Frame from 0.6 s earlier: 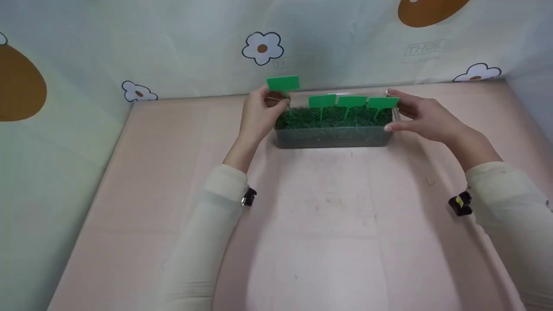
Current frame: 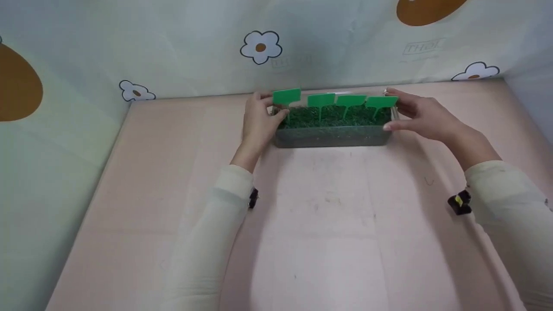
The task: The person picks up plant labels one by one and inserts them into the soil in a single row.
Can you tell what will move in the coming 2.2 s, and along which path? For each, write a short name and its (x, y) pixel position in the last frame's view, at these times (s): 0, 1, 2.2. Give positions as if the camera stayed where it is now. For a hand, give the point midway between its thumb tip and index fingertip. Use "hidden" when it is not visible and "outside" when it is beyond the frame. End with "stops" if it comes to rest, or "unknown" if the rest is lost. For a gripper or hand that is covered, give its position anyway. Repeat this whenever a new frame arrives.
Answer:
green plant label: (287, 97) (293, 105) (297, 105)
left hand: (284, 112) (284, 117) (302, 93)
right hand: (381, 110) (381, 110) (368, 85)

